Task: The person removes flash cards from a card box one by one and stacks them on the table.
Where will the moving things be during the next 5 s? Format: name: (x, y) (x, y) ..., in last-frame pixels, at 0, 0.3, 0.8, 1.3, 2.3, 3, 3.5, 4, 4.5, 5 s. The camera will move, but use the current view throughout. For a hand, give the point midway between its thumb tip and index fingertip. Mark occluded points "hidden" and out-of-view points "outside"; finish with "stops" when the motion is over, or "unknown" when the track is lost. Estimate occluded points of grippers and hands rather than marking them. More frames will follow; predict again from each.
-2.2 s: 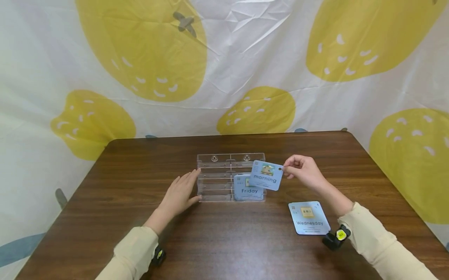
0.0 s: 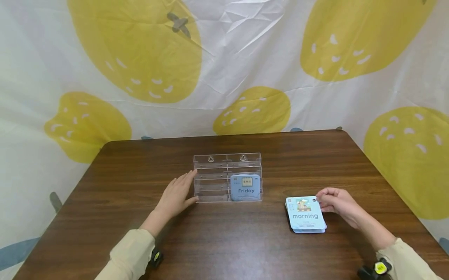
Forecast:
right hand: (314, 195) (314, 196) (312, 199) (310, 200) (316, 199) (310, 184) (294, 176) (278, 174) (264, 175) (259, 176)

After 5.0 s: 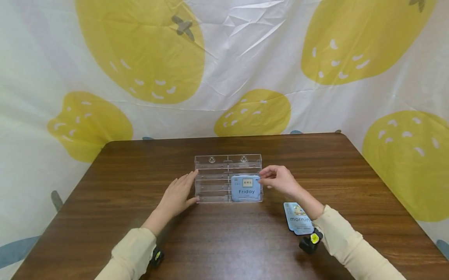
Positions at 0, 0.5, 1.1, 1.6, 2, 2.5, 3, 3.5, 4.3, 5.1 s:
blue "Friday" flash card: (246, 188) (245, 188) (245, 188) (247, 185) (247, 181) (247, 178) (254, 177) (266, 178) (280, 190) (295, 202)
right hand: (259, 177) (255, 178) (255, 176) (258, 172) (258, 168) (260, 167) (267, 166) (278, 167) (290, 177) (303, 186)

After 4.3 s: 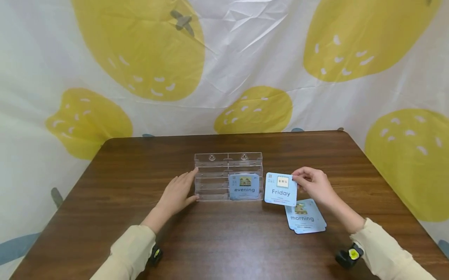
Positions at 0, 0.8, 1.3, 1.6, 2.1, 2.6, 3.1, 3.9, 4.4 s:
blue "Friday" flash card: (281, 189) (295, 200) (300, 206) (305, 211) (303, 214) stops
right hand: (291, 175) (304, 185) (307, 190) (309, 194) (308, 198) (308, 201) (314, 195) (303, 188) (286, 183)

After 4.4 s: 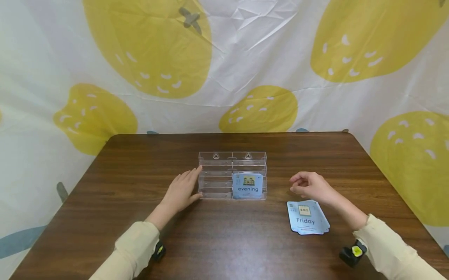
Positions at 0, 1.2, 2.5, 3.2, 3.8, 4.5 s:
blue "evening" flash card: (248, 186) (248, 186) (248, 187) (252, 183) (252, 180) (258, 181)
right hand: (290, 184) (264, 174) (257, 175) (261, 170) (261, 167) (268, 168)

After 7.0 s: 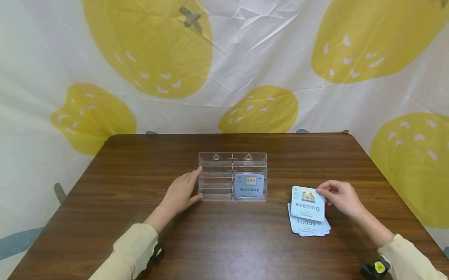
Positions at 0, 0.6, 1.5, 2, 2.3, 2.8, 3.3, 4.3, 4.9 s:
blue "evening" flash card: (308, 204) (317, 207) (314, 215) (313, 217) stops
right hand: (315, 187) (323, 191) (318, 198) (318, 201) (322, 200) (324, 195) (318, 189) (295, 182) (279, 179)

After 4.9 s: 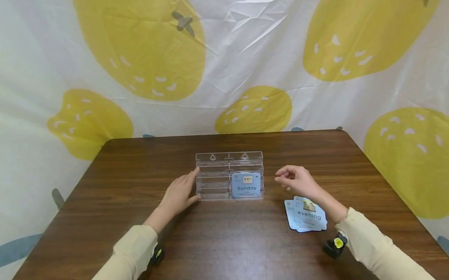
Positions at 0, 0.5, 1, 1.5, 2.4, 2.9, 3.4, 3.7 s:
blue "Sunday" flash card: (246, 185) (246, 185) (246, 185) (247, 185) (247, 184) (250, 177) (261, 173) (268, 175)
right hand: (276, 176) (266, 177) (262, 176) (260, 173) (258, 172) (263, 166) (274, 164) (282, 166)

